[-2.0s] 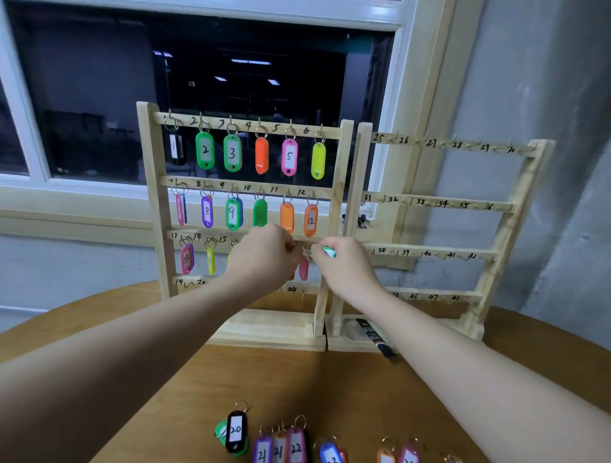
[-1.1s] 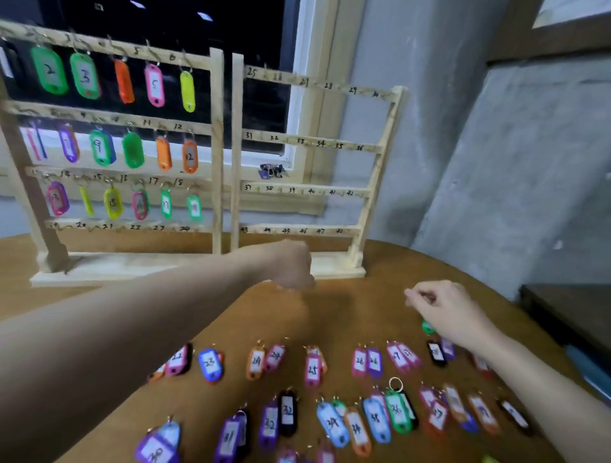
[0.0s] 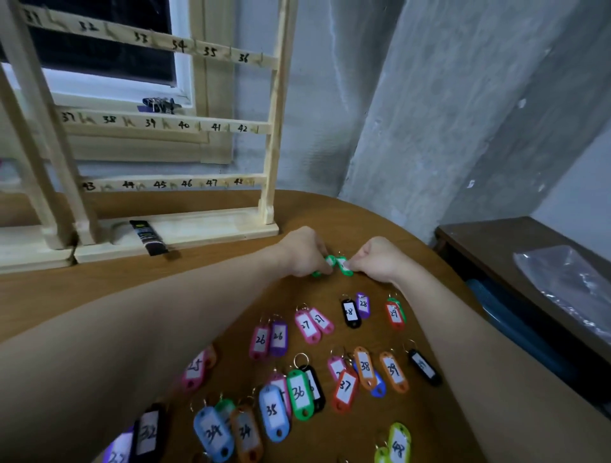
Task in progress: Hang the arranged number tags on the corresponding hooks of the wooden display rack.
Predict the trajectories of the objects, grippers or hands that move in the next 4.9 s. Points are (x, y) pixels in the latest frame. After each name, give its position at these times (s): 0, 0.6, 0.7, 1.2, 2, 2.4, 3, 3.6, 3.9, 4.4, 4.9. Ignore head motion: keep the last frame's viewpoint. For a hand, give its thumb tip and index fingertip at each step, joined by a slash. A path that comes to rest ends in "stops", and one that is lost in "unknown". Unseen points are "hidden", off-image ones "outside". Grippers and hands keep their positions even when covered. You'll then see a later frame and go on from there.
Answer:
green tag 19: (325, 264) (23, 258) outside outside outside outside outside outside hidden hidden hidden
green tag 19: (345, 266) (246, 268) (224, 269) outside outside outside outside outside stops
left hand: (334, 268)/(326, 258) (64, 247)/(50, 260) outside outside outside outside outside outside outside outside outside
right hand: (343, 264)/(349, 264) (256, 260)/(263, 271) (207, 249)/(211, 265) outside outside outside outside outside outside outside outside

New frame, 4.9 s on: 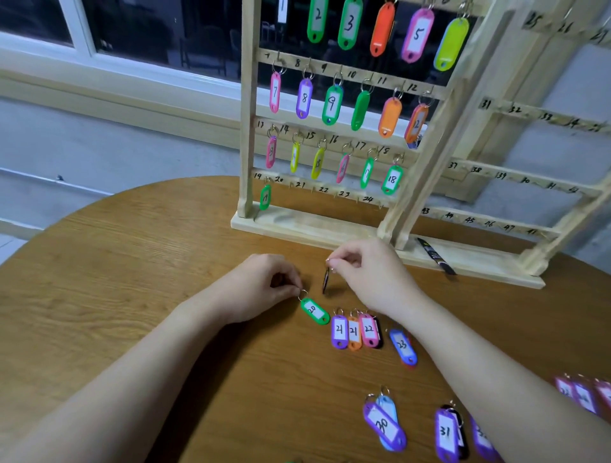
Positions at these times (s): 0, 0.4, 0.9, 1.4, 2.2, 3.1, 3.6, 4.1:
black tag 20: (326, 281) (311, 230) (292, 206) (285, 201) (291, 201) stops
green tag 20: (315, 310) (304, 290) (267, 243) (268, 239) (286, 201) stops
purple tag 21: (340, 331) (340, 331) (340, 331) (340, 331) (340, 331) (340, 331) (340, 331) (340, 310)
orange tag 21: (354, 333) (354, 333) (354, 333) (354, 333) (354, 333) (354, 333) (354, 333) (355, 313)
left hand: (299, 292)/(301, 292) (291, 269)/(291, 275) (267, 226)/(267, 233) (268, 216)/(270, 230) (283, 176)/(284, 199) (333, 287)/(334, 293) (334, 310)/(347, 305) (332, 291)/(333, 294)
right hand: (331, 259)/(325, 267) (318, 214)/(316, 217) (301, 182)/(294, 193) (298, 181)/(289, 193) (315, 203)/(309, 217) (364, 306)/(367, 315) (355, 305)/(358, 317) (358, 285)/(356, 297)

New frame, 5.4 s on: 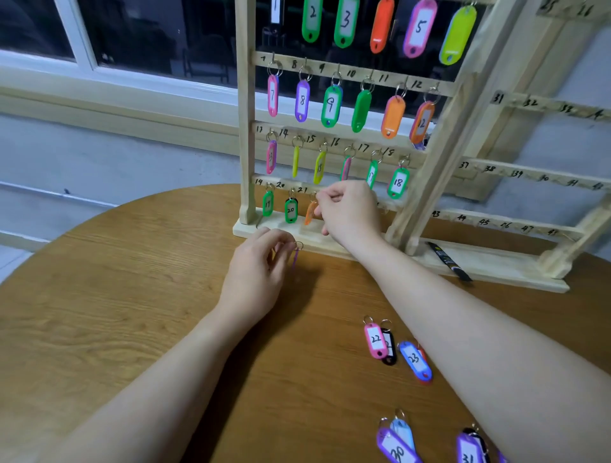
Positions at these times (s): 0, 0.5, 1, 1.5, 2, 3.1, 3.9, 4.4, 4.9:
purple tag 21: (295, 258) (296, 261) (307, 219) (311, 215) stops
pink tag 22: (375, 340) (375, 340) (375, 340) (375, 340) (375, 340) (373, 348) (360, 314) hidden hidden
black tag 22: (389, 347) (389, 347) (389, 347) (389, 347) (389, 347) (392, 348) (375, 291) (333, 217) (339, 215)
left hand: (289, 243)/(292, 249) (291, 246)/(296, 252) (299, 197)/(300, 210) (303, 192)/(299, 210) (355, 295)/(359, 296) (368, 323)/(364, 314) (361, 287)/(357, 296) (301, 236)/(306, 243) (303, 238)/(306, 245)
right hand: (323, 193)/(316, 208) (330, 206)/(322, 218) (366, 262)/(366, 275) (379, 274)/(378, 286) (387, 315)/(383, 311) (388, 317)/(388, 330) (386, 275)/(390, 285) (347, 199)/(343, 210) (351, 193)/(345, 208)

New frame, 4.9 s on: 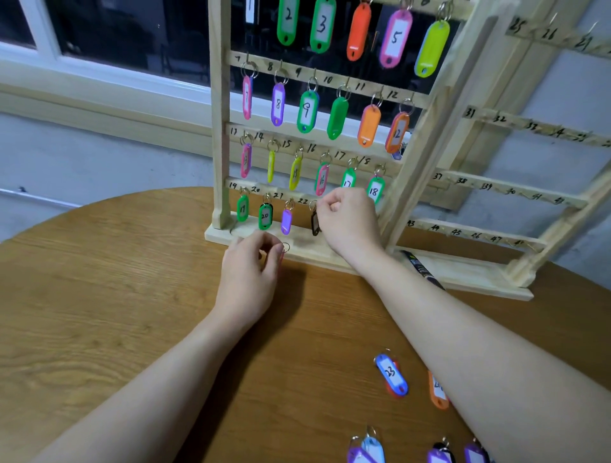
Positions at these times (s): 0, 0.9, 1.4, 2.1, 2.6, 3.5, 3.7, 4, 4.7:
blue tag 23: (390, 374) (390, 374) (390, 374) (388, 367) (381, 374) (329, 234) (337, 231) (335, 231) (333, 225)
red tag 23: (394, 380) (394, 380) (394, 380) (394, 380) (400, 383) (374, 266) (354, 249) (343, 226) (333, 234)
left hand: (277, 246)/(281, 254) (305, 199)/(309, 218) (309, 238)/(309, 251) (375, 357)/(382, 349) (378, 344)/(373, 351) (328, 212)/(333, 230) (330, 210)/(333, 233) (330, 213)/(335, 227) (327, 231)/(330, 240)
right hand: (327, 201)/(321, 216) (395, 255)/(395, 273) (393, 308)/(397, 323) (373, 372)/(393, 365) (398, 343)/(404, 355) (380, 247)/(374, 258) (367, 234)/(364, 243) (351, 213)/(349, 226) (347, 223)/(342, 236)

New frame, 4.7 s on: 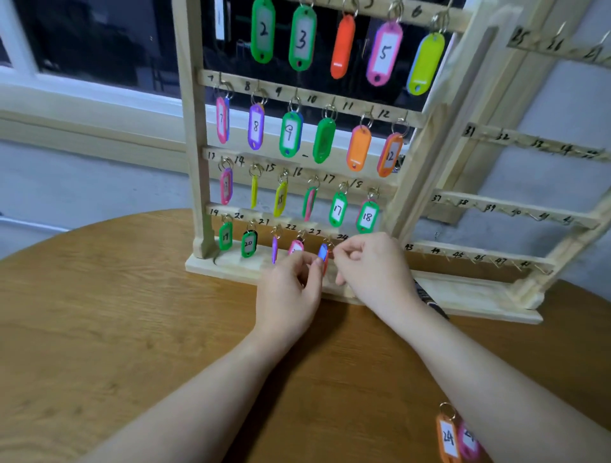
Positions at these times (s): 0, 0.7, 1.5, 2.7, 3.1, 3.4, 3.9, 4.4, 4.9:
orange tag 24: (448, 438) (448, 438) (443, 418) (355, 278) (355, 261) (359, 270) (356, 269) (355, 269) (348, 266)
pink tag 24: (469, 440) (469, 440) (466, 438) (444, 432) (392, 328) (377, 287) (368, 270) (363, 267) (353, 269)
left hand: (318, 260)/(321, 269) (426, 375)/(434, 370) (441, 384)/(444, 392) (346, 257)/(351, 270) (345, 240)/(352, 263) (349, 245)/(356, 266) (347, 241)/(353, 265) (345, 246)/(348, 275) (341, 253)/(347, 268)
right hand: (340, 250)/(334, 266) (475, 404)/(473, 396) (478, 396)/(474, 404) (459, 426)/(464, 443) (410, 324)/(402, 327) (396, 267)/(385, 273) (376, 246)/(370, 253) (376, 249)/(367, 259) (364, 248)/(356, 260)

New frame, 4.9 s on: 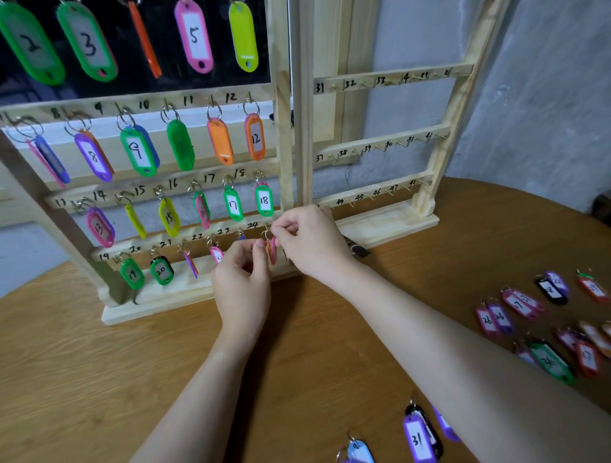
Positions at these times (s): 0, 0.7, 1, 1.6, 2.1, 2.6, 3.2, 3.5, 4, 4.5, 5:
pink tag 25: hidden (457, 345) (460, 347) (406, 330) (382, 324) (353, 143) outside outside (354, 20) hidden hidden
orange tag 25: hidden (440, 324) (440, 324) (433, 320) (406, 294) (394, 153) outside outside (361, 7) (342, 26) (342, 26)
left hand: (257, 242)/(268, 253) (373, 323)/(376, 325) (471, 337)/(430, 336) (404, 322)/(406, 334) (373, 298)/(385, 323) (342, 103)/(342, 160) outside outside/(348, 12) outside/(339, 39) (342, 135)/(352, 158) (474, 310)/(464, 317)
right hand: (276, 228)/(272, 242) (493, 321)/(501, 330) (483, 326)/(490, 334) (434, 319)/(452, 311) (413, 301)/(403, 309) (404, 135)/(387, 163) outside outside outside/(366, 23) (404, 118)/(397, 146) (548, 316)/(555, 332)

